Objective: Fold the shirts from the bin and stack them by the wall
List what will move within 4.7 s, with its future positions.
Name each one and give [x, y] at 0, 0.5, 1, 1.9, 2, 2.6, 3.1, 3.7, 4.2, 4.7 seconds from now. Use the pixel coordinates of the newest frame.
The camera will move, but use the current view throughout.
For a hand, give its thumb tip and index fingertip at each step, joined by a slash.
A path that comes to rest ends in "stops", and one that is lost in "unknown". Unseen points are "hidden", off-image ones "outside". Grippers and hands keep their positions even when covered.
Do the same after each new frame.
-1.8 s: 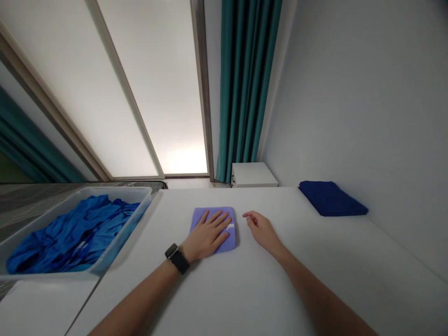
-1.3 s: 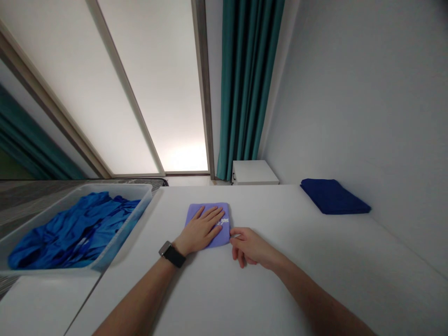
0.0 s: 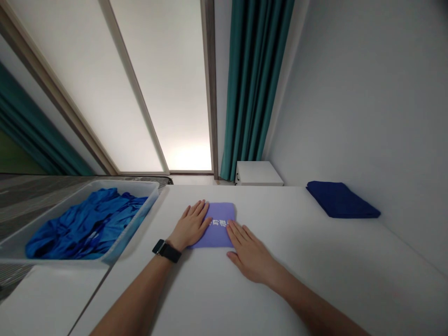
folded purple shirt with white lettering: [214, 224] [216, 222] [236, 231] [238, 230] [238, 230] [237, 229] [234, 227] [235, 228] [235, 227] [231, 225]
left hand: [210, 219]/[210, 205] [196, 208]/[199, 206] [212, 233]/[214, 234] [215, 254]/[219, 242] [214, 253]/[220, 242] [214, 249]/[220, 242] [216, 254]/[220, 248] [230, 244]/[237, 228] [222, 235]/[229, 221] [242, 261]/[248, 236]
right hand: [228, 253]/[225, 228] [241, 231]/[234, 216] [248, 219]/[244, 207] [255, 217]/[250, 216] [253, 219]/[249, 221] [250, 254]/[247, 246] [264, 242]/[255, 240] [268, 245]/[259, 245] [260, 235]/[263, 239] [249, 241]/[243, 223]

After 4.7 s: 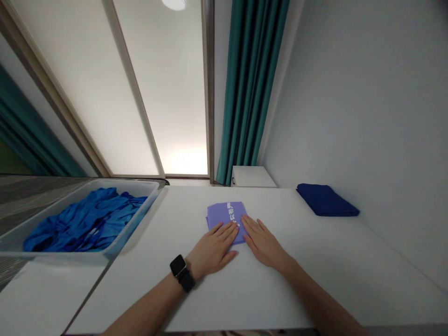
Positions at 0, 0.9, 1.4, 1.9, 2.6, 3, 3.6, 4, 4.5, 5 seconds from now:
folded purple shirt with white lettering: [228, 222] [231, 224] [241, 226] stops
left hand: [238, 254]/[243, 230] [200, 218]/[206, 217] [204, 222]/[207, 226] [212, 228]/[214, 232] [220, 230]/[217, 234] [223, 268]/[230, 253] [227, 283]/[235, 253] [226, 282]/[234, 253] [217, 231]/[225, 218] [231, 212]/[236, 205]
right hand: [245, 236]/[239, 220] [215, 255]/[210, 233] [239, 242]/[239, 248] [228, 234]/[227, 231] [255, 252]/[242, 235] [261, 254]/[248, 241] [263, 254]/[256, 253] [266, 253]/[261, 255] [262, 238]/[255, 231] [233, 232]/[234, 216]

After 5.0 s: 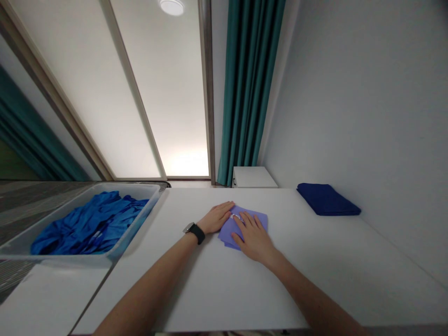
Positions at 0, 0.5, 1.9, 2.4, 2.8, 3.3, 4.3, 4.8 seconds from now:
folded purple shirt with white lettering: [244, 228] [244, 225] [246, 231] [252, 240] [253, 239] [252, 240] [248, 228] [248, 229]
left hand: [231, 213]/[236, 205] [225, 221]/[227, 217] [222, 227]/[220, 235] [224, 227]/[231, 221] [223, 224]/[227, 224] [222, 224]/[224, 226] [225, 240]/[225, 242] [223, 243]/[227, 246]
right hand: [233, 233]/[234, 217] [233, 233]/[234, 217] [240, 236]/[236, 221] [235, 238]/[233, 235] [231, 266]/[230, 256] [238, 262]/[232, 242] [266, 252]/[262, 254] [273, 256]/[267, 257]

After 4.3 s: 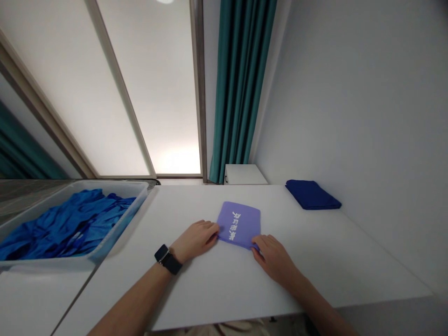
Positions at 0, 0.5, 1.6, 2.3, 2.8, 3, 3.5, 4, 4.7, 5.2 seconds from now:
left hand: [216, 236]/[216, 238] [214, 239]/[217, 243] [229, 224]/[233, 213] [259, 231]/[256, 215] [264, 236]/[257, 215] [230, 202]/[234, 196] [216, 196]/[225, 195] [217, 196]/[225, 195] [231, 230]/[233, 211] [232, 239]/[233, 213]
right hand: [256, 246]/[252, 248] [262, 250]/[256, 250] [276, 221]/[270, 213] [264, 212]/[257, 205] [263, 202]/[256, 197] [270, 203]/[259, 197] [263, 202]/[254, 198] unknown

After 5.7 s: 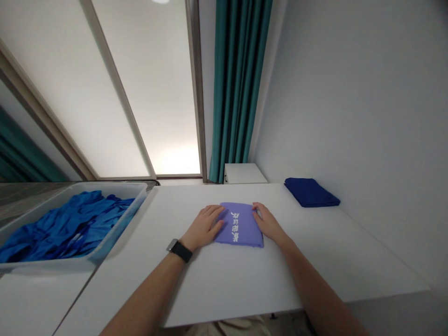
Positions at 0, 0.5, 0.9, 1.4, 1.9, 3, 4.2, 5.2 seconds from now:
folded purple shirt with white lettering: [239, 224] [240, 225] [234, 230] [220, 229] [216, 230] [225, 218] stops
left hand: [223, 222]/[228, 209] [227, 224]/[233, 216] [214, 214]/[218, 212] [198, 224]/[203, 220] [196, 238]/[201, 232] [211, 227]/[210, 210] [196, 216]/[199, 207] [208, 225]/[206, 218]
right hand: [255, 213]/[251, 210] [255, 216]/[252, 215] [255, 238]/[251, 230] [220, 271]/[211, 253] [234, 220]/[228, 214] [238, 208]/[236, 201] [253, 202]/[249, 198] [230, 202]/[235, 205]

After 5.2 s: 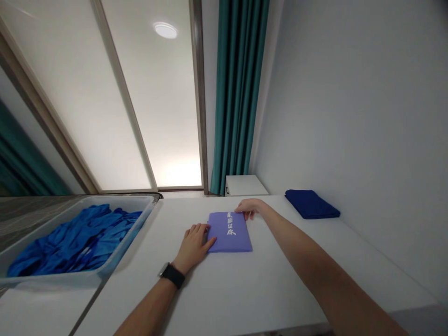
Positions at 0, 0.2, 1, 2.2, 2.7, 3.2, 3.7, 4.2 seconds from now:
folded purple shirt with white lettering: [230, 231] [229, 231] [228, 231] [275, 217] [301, 208] [303, 200] [306, 196] [311, 196]
left hand: [213, 238]/[210, 231] [213, 239]/[210, 231] [227, 219]/[226, 216] [268, 206]/[267, 205] [290, 199]/[289, 198] [291, 192]/[292, 190] [297, 189]/[296, 188] [302, 188]/[300, 187]
right hand: [233, 214]/[239, 218] [230, 216]/[237, 218] [227, 219]/[230, 216] [285, 202]/[277, 207] [309, 202]/[303, 205] [313, 197]/[313, 197] [330, 200]/[328, 202] [331, 206]/[328, 205]

